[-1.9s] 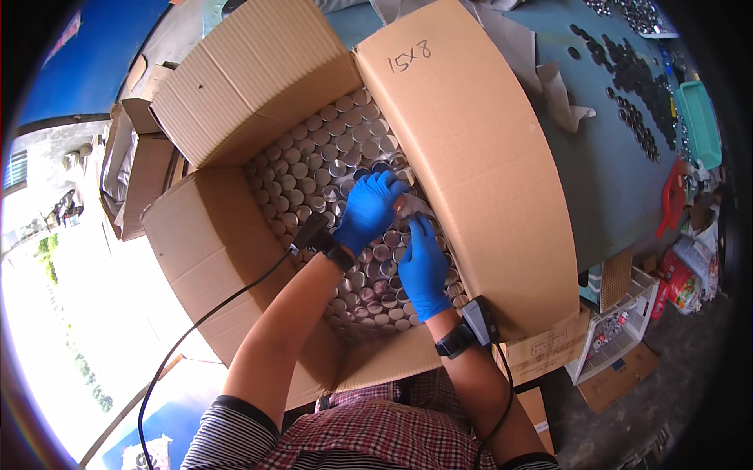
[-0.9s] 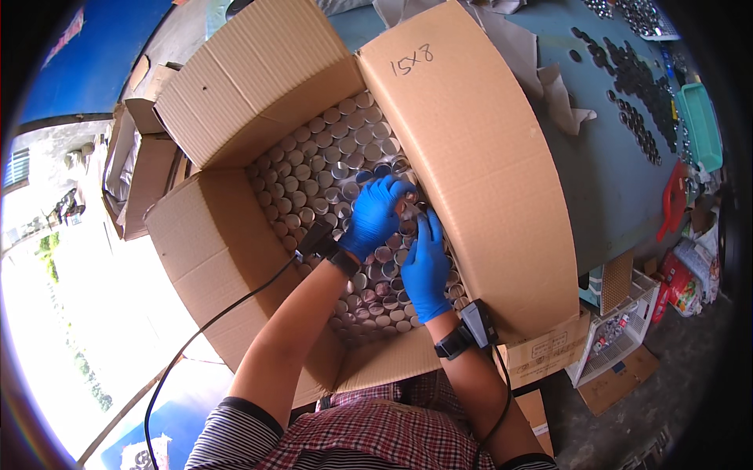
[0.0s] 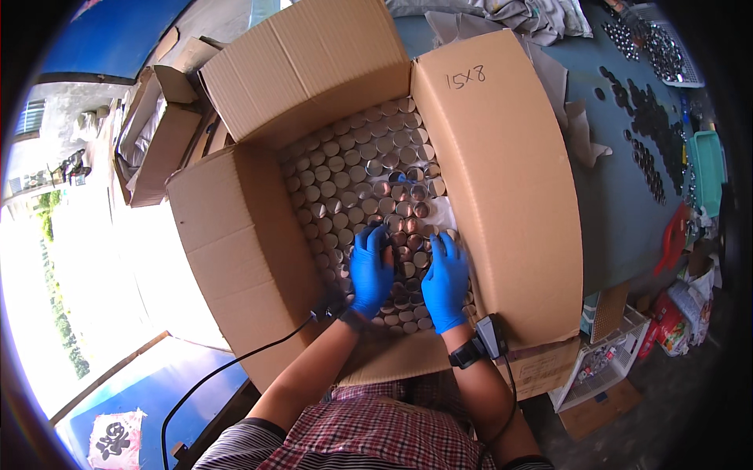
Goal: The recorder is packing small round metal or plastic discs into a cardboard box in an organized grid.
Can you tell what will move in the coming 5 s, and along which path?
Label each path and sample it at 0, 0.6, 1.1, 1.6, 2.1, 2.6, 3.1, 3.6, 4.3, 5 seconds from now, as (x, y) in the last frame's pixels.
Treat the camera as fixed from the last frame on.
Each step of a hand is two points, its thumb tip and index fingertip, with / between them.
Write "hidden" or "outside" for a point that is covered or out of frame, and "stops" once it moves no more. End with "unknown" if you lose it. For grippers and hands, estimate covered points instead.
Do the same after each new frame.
small round metal disc: hidden hidden hidden hidden hidden hidden (613, 114) (464, 203) (449, 185) (441, 172)
left hand: (389, 249)/(388, 229) (401, 234)/(400, 213) (417, 234)/(413, 212) (445, 231)/(449, 213) (479, 299)/(499, 270) (510, 313)/(517, 285) (517, 315)/(524, 284) (506, 339)/(514, 314) (393, 360)/(395, 343) (396, 360)/(397, 344)
right hand: (436, 264)/(436, 238) (425, 267)/(430, 232) (429, 261)/(433, 235) (439, 280)/(446, 259) (612, 274)/(623, 249) (581, 127)/(578, 116) (610, 111)/(612, 107) (466, 209)/(466, 186) (445, 199)/(445, 196) (445, 196)/(439, 178)

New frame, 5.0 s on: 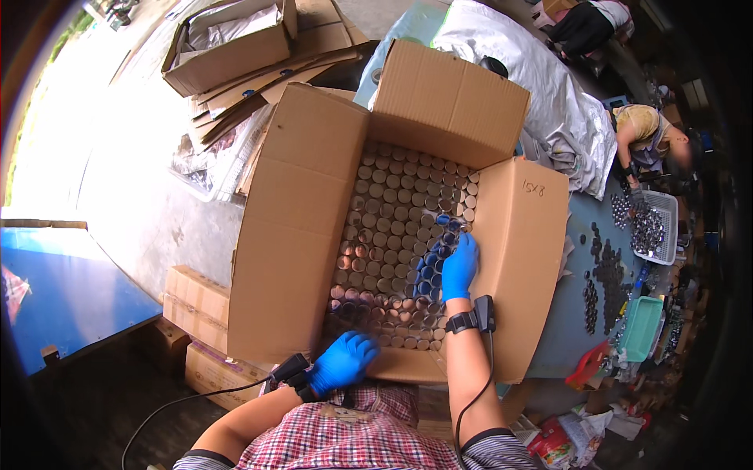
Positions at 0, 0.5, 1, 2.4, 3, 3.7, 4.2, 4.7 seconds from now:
left hand: (367, 364)/(377, 349) (366, 363)/(375, 351) (364, 363)/(374, 350) (363, 355)/(375, 342) (421, 251)/(445, 228) (424, 253)/(442, 232) (414, 241)/(430, 217) (417, 237)/(429, 209)
right hand: (458, 252)/(460, 237) (451, 244)/(462, 222) (439, 268)/(452, 243) (429, 243)/(438, 219) (425, 260)/(449, 241) (424, 255)/(448, 241) (426, 241)/(452, 227) (431, 235)/(456, 220)

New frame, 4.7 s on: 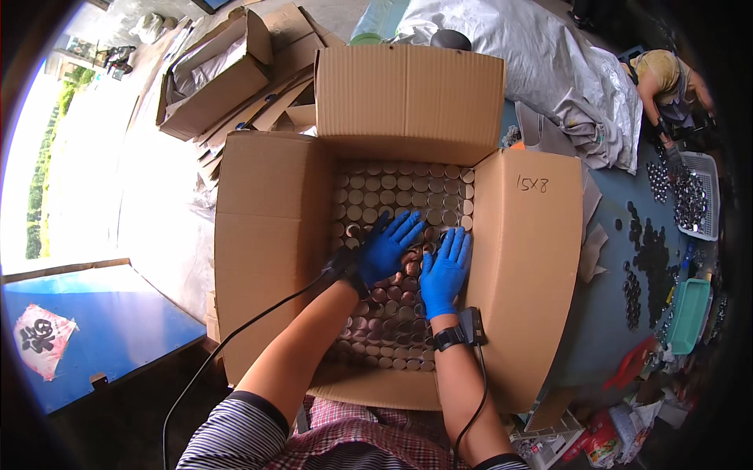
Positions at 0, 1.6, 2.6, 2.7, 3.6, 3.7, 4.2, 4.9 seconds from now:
cardboard box marked 15x8: (398, 244) (395, 262) (408, 266) (409, 262) (395, 260) (396, 258) (392, 260) (464, 269)
large gray paper sheet: (553, 139) (553, 139) (553, 139) (553, 139) (553, 139) (593, 193) (613, 165) (594, 156)
left hand: (412, 254)/(420, 223) (374, 400)/(383, 373) (367, 388)/(370, 377) (364, 387)/(369, 369) (438, 334)/(427, 317) (435, 336)/(428, 321) (438, 338)/(425, 325) (512, 345)/(513, 320)
right hand: (427, 250)/(454, 229) (410, 395)/(422, 364) (409, 384)/(414, 373) (404, 389)/(408, 372) (538, 269)/(535, 259) (541, 239)/(539, 227) (586, 194)/(602, 170) (584, 186)/(601, 165)

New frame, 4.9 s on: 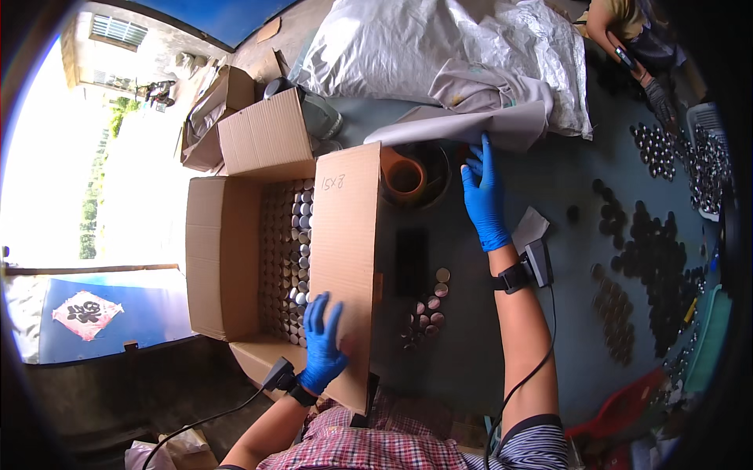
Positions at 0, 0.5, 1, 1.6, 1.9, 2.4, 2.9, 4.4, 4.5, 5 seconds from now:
cardboard box marked 15x8: (286, 256) (279, 270) (278, 278) (290, 267) (285, 267) (276, 263) (276, 258) (282, 250) (287, 244) (290, 237)
large gray paper sheet: (465, 126) (460, 162) stops
white marker with black cap: hidden hidden hidden (372, 393) (320, 349) (324, 336) (330, 340) (317, 334) (319, 329) (319, 328)
left hand: (353, 336)/(345, 309) (362, 370)/(371, 348) (325, 398)/(308, 364) (304, 359)/(297, 349) (301, 360)/(296, 353) (320, 330)/(316, 303) (322, 331)/(319, 303) (317, 323)/(309, 291) stops
right hand: (464, 166)/(486, 134) (378, 331)/(374, 324) (381, 340)/(378, 331) (366, 391)/(362, 376) (317, 343)/(312, 326) (327, 331)/(316, 314) (335, 336)/(323, 317) (324, 331)/(306, 313) (326, 329)/(310, 313) (328, 326)/(312, 310)

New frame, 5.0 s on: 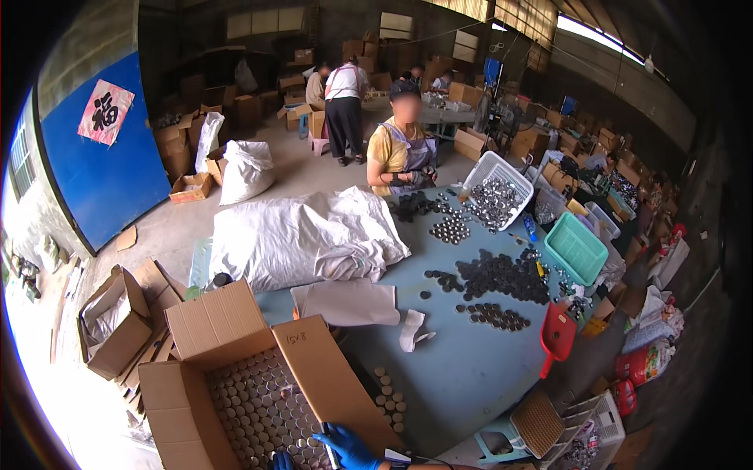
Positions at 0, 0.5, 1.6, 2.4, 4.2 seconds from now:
cardboard box marked 15x8: (261, 397) (262, 396) (263, 398) (255, 411) (266, 397)
left hand: outside/(283, 454) outside/(282, 453) outside/(281, 453) (299, 390)/(285, 366) outside

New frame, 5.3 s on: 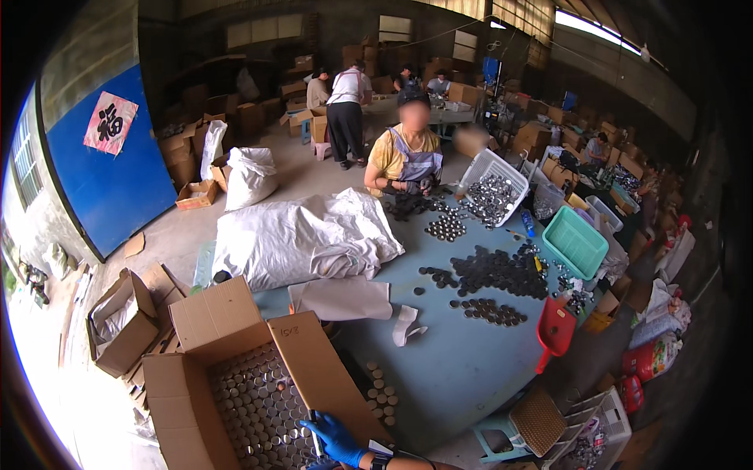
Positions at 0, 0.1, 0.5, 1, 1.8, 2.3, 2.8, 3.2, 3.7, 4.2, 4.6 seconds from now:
cardboard box marked 15x8: (261, 394) (262, 394) (260, 394) (260, 395) (258, 397) (259, 398) (259, 399) (262, 397) (257, 409) (255, 416) (252, 418)
white marker with black cap: (315, 435) (315, 435) (315, 434) (315, 434) (316, 434) (315, 435) (316, 435) (318, 432) (316, 439) (342, 425) (345, 425)
left hand: (328, 457)/(324, 450) (331, 457)/(327, 451) (341, 460)/(339, 454) (345, 468)/(345, 461) (346, 469)/(348, 463) outside/(348, 465) outside/(350, 468) outside/(354, 466) outside/(351, 467) outside outside
right hand: (317, 433)/(303, 423) (318, 434)/(303, 424) (318, 434)/(303, 422) (318, 435)/(303, 422) (319, 436)/(304, 422) (319, 436)/(304, 422) (319, 436)/(304, 422) (321, 435)/(305, 421) (319, 439)/(304, 426) (338, 428)/(332, 408) (340, 429)/(334, 410)

